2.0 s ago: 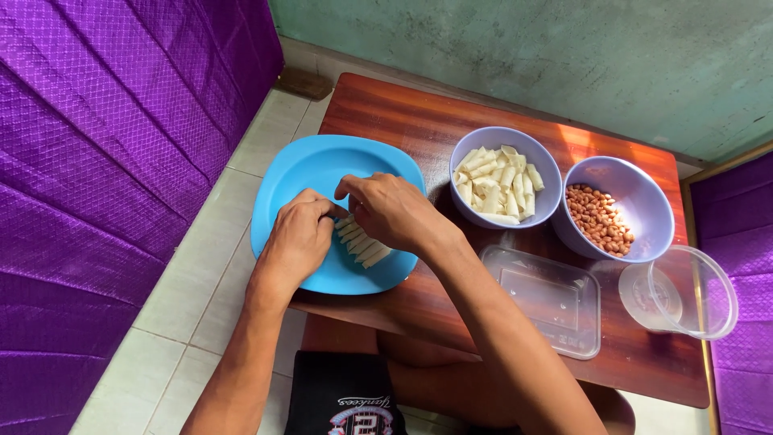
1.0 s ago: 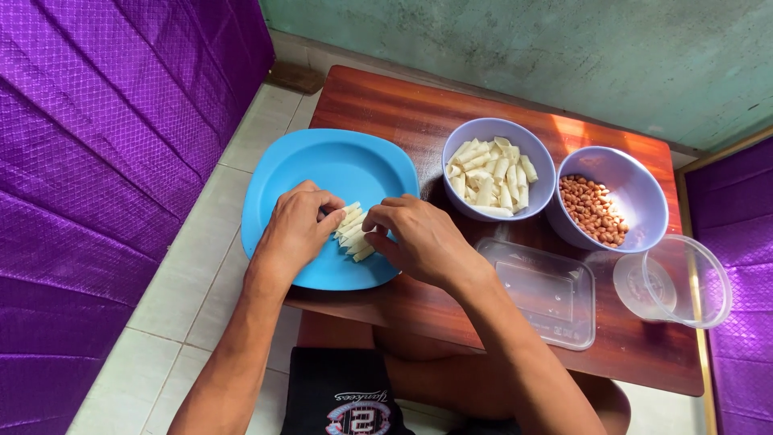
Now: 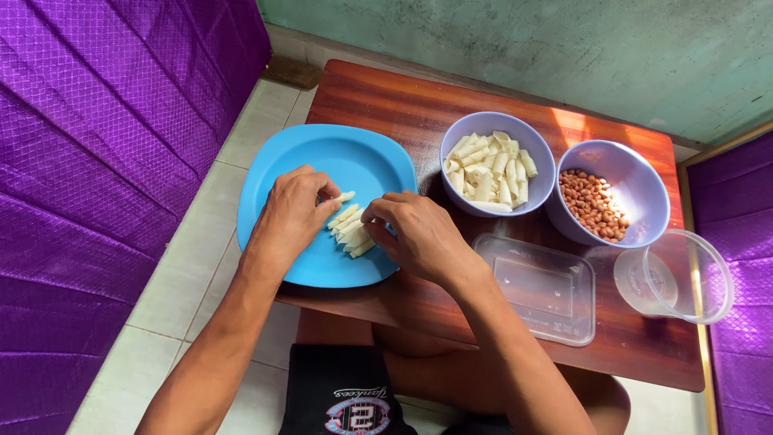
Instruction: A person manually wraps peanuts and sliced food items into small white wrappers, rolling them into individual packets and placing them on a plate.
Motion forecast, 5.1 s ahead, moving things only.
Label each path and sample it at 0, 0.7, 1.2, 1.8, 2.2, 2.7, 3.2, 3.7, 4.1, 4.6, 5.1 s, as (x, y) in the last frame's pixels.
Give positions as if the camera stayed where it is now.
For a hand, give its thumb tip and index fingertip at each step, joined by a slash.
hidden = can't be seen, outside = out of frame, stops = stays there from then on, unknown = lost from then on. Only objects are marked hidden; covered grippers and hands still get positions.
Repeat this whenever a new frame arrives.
small white rolled packet: (341, 199) (338, 208) (341, 206) (365, 209) (493, 285) (547, 302) (539, 295) (537, 290) (544, 286) (530, 279) (538, 279)
left hand: (333, 205)/(333, 201) (326, 196)/(330, 203) (327, 206)/(329, 200) (364, 223)/(360, 214) (492, 295)/(498, 283) (546, 289)/(546, 287) (544, 284)/(542, 279) (538, 279)/(537, 275) (544, 280)/(540, 272) (543, 284)/(537, 274) (540, 286)/(538, 279)
right hand: (375, 228)/(376, 229) (374, 227)/(374, 227) (375, 225)/(375, 226) (403, 226)/(399, 201) (507, 290)/(506, 277) (552, 315)/(555, 304) (551, 299)/(548, 295) (549, 296)/(546, 293) (555, 293)/(549, 291) (548, 287)/(547, 281) (550, 289)/(550, 283)

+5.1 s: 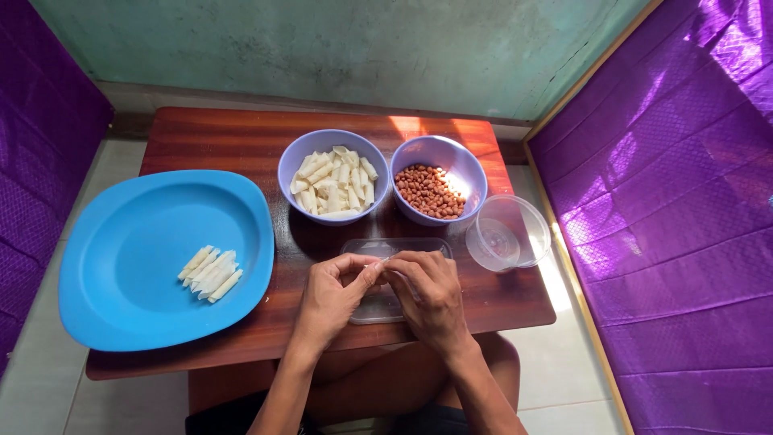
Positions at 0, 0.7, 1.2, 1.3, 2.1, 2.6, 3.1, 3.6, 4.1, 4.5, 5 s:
small white rolled packet: (379, 263) (375, 267) (376, 268) (377, 268) (374, 264) (356, 261) (269, 255) (186, 249) (189, 249) (193, 263) (193, 263)
left hand: (386, 269)/(388, 263) (387, 270)/(388, 262) (388, 275)/(389, 261) (389, 276)/(390, 261) (384, 267)/(384, 255) (362, 270)/(361, 257) (166, 251)/(170, 246) (153, 249)/(161, 258) (154, 244)/(167, 254) (184, 241)/(194, 237) (332, 210)/(336, 203)
right hand: (386, 270)/(382, 264) (387, 275)/(386, 266) (390, 273)/(387, 265) (391, 272)/(388, 266) (387, 266)/(385, 266) (367, 262)/(362, 264) (171, 240)/(161, 246) (173, 241)/(160, 243) (173, 234)/(158, 242) (250, 245)/(230, 246) (391, 228)/(385, 197)

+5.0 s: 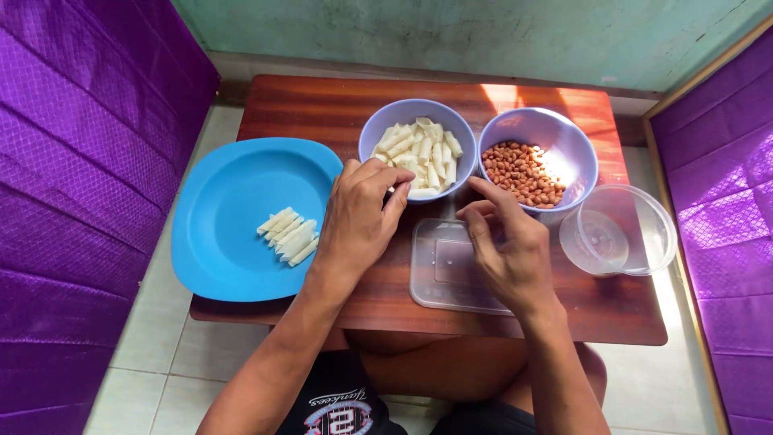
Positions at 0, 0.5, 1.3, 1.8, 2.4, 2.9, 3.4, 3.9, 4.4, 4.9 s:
thin white wrapper: hidden hidden (486, 253) (480, 261) (475, 255) (481, 255) (479, 259) (477, 263) (472, 266) (481, 270)
left hand: (408, 187)/(413, 180) (426, 170)/(431, 163) (477, 263)/(475, 249) (469, 260)/(482, 239) (469, 250)/(478, 234) (469, 256)/(478, 247) (468, 254)/(476, 251) (465, 258)/(472, 251) (466, 255)/(470, 260) (478, 270)/(489, 247)
right hand: (471, 213)/(468, 178) (472, 205)/(467, 179) (488, 263)/(487, 269) (496, 270)/(488, 280) (487, 264)/(482, 259) (491, 264)/(493, 249) (492, 260)/(490, 250) (495, 264)/(497, 249) (488, 267)/(492, 246) (499, 260)/(499, 242)

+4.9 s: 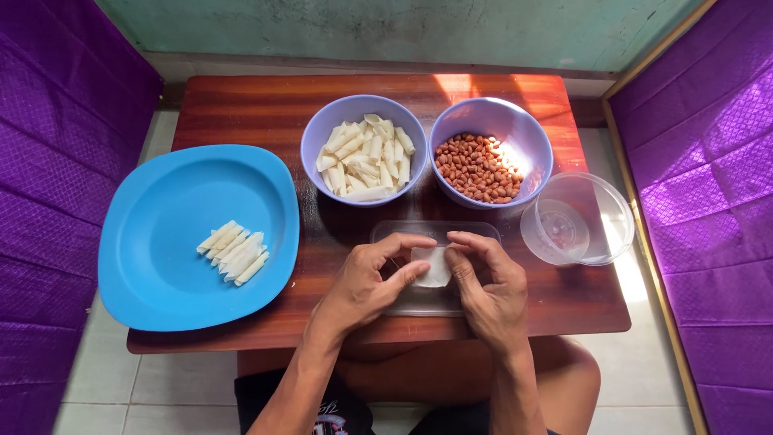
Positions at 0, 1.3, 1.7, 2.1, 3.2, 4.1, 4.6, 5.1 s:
thin white wrapper: (430, 266) (417, 276) (437, 267) (433, 259) (428, 253) (431, 260) (436, 257) (429, 260)
left hand: (426, 267)/(436, 241) (417, 247)/(428, 234) (420, 260)/(428, 250) (419, 259)/(423, 257) (424, 273)/(425, 250) (424, 267)/(425, 249) (420, 263)/(424, 248) (418, 256)/(423, 248)
right hand: (448, 253)/(448, 234) (436, 268)/(435, 254) (453, 259)/(454, 242) (449, 263)/(458, 236) (447, 263)/(448, 257) (441, 268)/(449, 246) (435, 270)/(446, 245) (444, 261)/(443, 256)

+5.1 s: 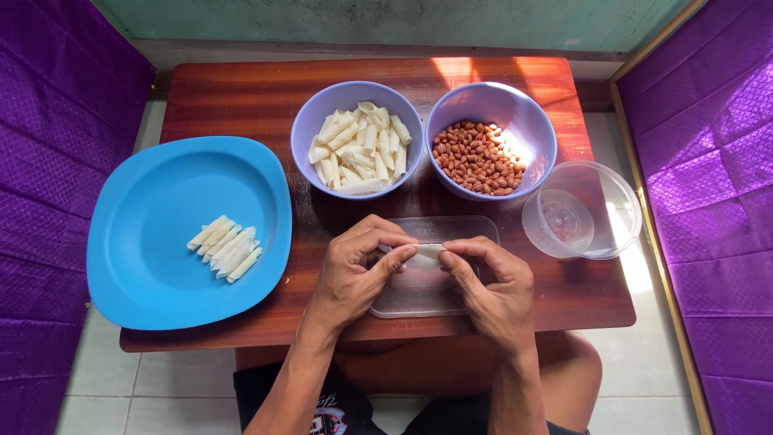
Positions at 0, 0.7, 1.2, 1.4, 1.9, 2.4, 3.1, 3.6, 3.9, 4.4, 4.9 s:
thin white wrapper: (426, 255) (419, 261) (417, 269) (415, 268) (424, 265) (429, 260) stops
left hand: (415, 251)/(420, 242) (405, 239)/(408, 221) (401, 232)/(409, 218) (400, 231)/(410, 219) (403, 232)/(413, 220) (443, 188)/(455, 173) (438, 117)/(452, 106) (442, 123)/(448, 112) (442, 124)/(447, 116) stops
right hand: (442, 255)/(441, 250) (434, 271)/(424, 265) (443, 252)/(431, 240) (437, 256)/(424, 247) (445, 251)/(425, 242) (484, 202)/(472, 189) (471, 151)/(463, 147) (485, 144)/(470, 144) (484, 135)/(470, 130) (482, 144)/(470, 143) (469, 157)/(463, 147)

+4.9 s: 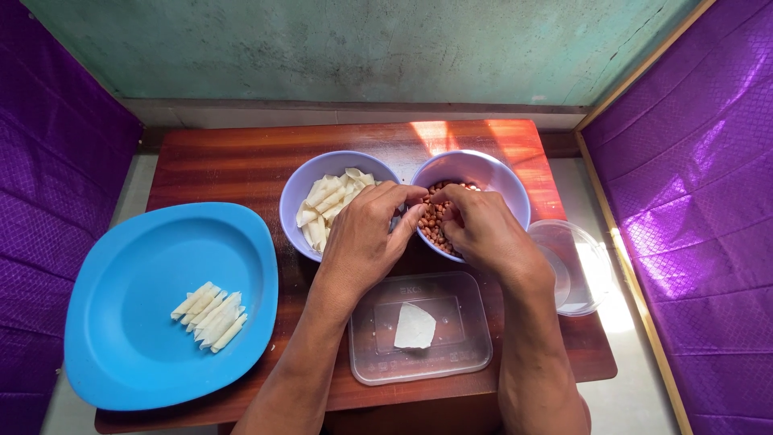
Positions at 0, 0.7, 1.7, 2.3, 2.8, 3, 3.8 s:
left hand: (420, 204)/(422, 199) (419, 207)/(423, 200) (421, 205)/(427, 198) (422, 367)/(420, 346) (417, 361)/(415, 359) (415, 359)/(414, 357) (412, 358)/(411, 352)
right hand: (447, 228)/(441, 219) (451, 213)/(432, 198) (450, 195)/(440, 191) (439, 342)/(426, 335) (428, 351)/(422, 350) (431, 352)/(421, 353) (427, 364)/(422, 351)

